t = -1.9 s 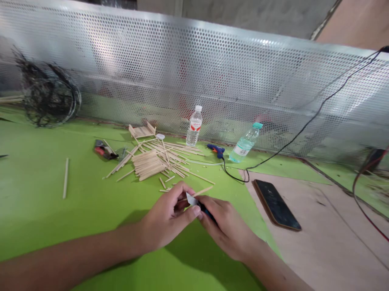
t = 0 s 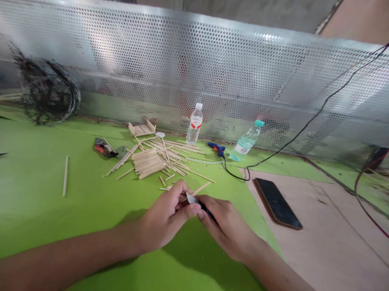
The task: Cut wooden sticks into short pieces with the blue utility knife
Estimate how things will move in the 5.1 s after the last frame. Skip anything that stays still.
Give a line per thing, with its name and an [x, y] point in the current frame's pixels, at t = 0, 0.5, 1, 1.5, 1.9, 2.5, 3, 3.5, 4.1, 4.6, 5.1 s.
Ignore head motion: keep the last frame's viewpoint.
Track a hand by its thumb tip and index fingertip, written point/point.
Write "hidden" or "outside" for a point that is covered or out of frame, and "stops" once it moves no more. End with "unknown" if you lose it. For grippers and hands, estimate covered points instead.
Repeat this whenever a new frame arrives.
blue utility knife: [205, 210] [206, 210] [206, 210] [204, 206] [203, 207] [204, 208] [209, 208] [211, 208] [213, 209] stops
thin wooden stick: [198, 191] [196, 191] [195, 190] [194, 189] [194, 189] [194, 187] [191, 185] [190, 184] [192, 186] stops
left hand: [199, 205]/[193, 202] [200, 205]/[192, 199] [199, 203]/[192, 198] [195, 198]/[188, 203] [193, 194]/[189, 202] [193, 192]/[187, 201] [191, 187]/[186, 196] [190, 186]/[186, 194] [190, 190]/[185, 198] stops
right hand: [197, 211]/[194, 209] [196, 211]/[193, 212] [197, 212]/[191, 205] [197, 207]/[191, 206] [197, 206]/[188, 203] [206, 193]/[201, 190] [283, 205]/[283, 202] [288, 211]/[279, 200] [285, 215]/[280, 200] [290, 220]/[279, 200] unknown

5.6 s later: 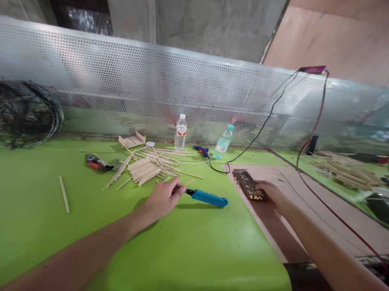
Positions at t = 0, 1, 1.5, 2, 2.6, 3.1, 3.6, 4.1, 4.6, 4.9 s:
blue utility knife: [205, 197] [205, 197] [205, 197] [203, 195] [193, 186] [192, 190] stops
thin wooden stick: [187, 184] [186, 184] [187, 185] [187, 185] [181, 175] stops
left hand: [184, 187]/[181, 194] [184, 187]/[181, 193] [184, 187]/[181, 194] [185, 184]/[181, 192] [181, 177]/[176, 186] [182, 181]/[178, 186] stops

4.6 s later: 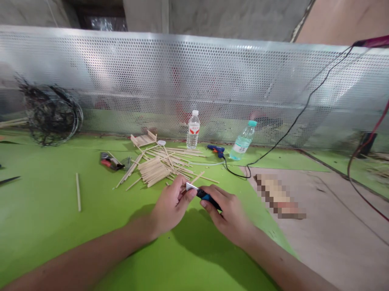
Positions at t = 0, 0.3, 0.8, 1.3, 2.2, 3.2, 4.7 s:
right hand: [204, 201]/[197, 193] [203, 201]/[197, 193] [202, 204]/[195, 198] [201, 201]/[196, 195] [311, 225]/[301, 222] [293, 203]/[284, 196] [304, 214]/[295, 218]

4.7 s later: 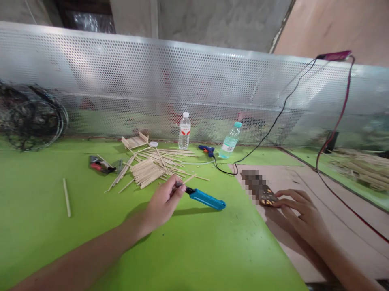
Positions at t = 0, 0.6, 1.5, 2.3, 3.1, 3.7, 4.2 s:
blue utility knife: [203, 197] [203, 198] [203, 197] [203, 197] [196, 195] stops
right hand: [281, 203]/[274, 207] [279, 200]/[270, 200] [279, 199]/[268, 195] [251, 190]/[243, 182] [188, 197]/[188, 193] [188, 198]/[189, 196] [188, 198]/[189, 196]

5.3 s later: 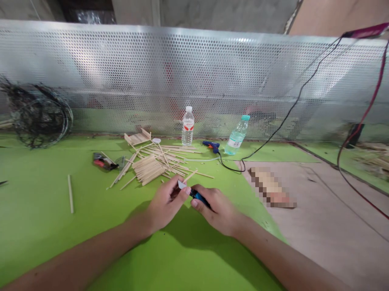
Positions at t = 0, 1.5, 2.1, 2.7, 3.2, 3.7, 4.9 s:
blue utility knife: [199, 198] [199, 196] [199, 195] [201, 194] [202, 192] [198, 190] [199, 198]
left hand: [191, 188]/[186, 195] [189, 186]/[183, 196] [190, 186]/[184, 194] [188, 182]/[186, 193] [189, 181]/[187, 190] [186, 180]/[185, 190] [193, 193]/[183, 201]
right hand: [189, 202]/[191, 200] [190, 200]/[190, 194] [189, 199]/[188, 191] [272, 177]/[282, 190] unknown

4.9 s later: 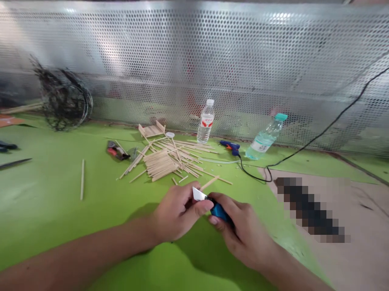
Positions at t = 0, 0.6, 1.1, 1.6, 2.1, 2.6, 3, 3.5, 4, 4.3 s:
blue utility knife: [216, 209] [234, 199] [222, 206] [226, 198] [226, 205] [225, 205] [224, 205] [224, 206] [253, 181] [224, 210]
thin wooden stick: [207, 185] [209, 181] [211, 183] [205, 175] [207, 177] [213, 181] [213, 183] [218, 186] [197, 164] [206, 176]
left hand: [211, 204]/[197, 210] [201, 188]/[204, 202] [204, 191]/[202, 202] [199, 186]/[199, 197] [204, 189]/[203, 193] [207, 194]/[208, 200] [205, 194]/[207, 199] [205, 197]/[204, 206] [195, 176]/[197, 185] [203, 187]/[202, 190]
right hand: [211, 214]/[204, 200] [227, 200]/[222, 188] [213, 209]/[209, 197] [224, 198]/[220, 187] [217, 210]/[211, 196] [218, 210]/[212, 197] [216, 209]/[210, 196] [217, 211]/[210, 197] [236, 180]/[232, 175] [214, 215]/[208, 201]

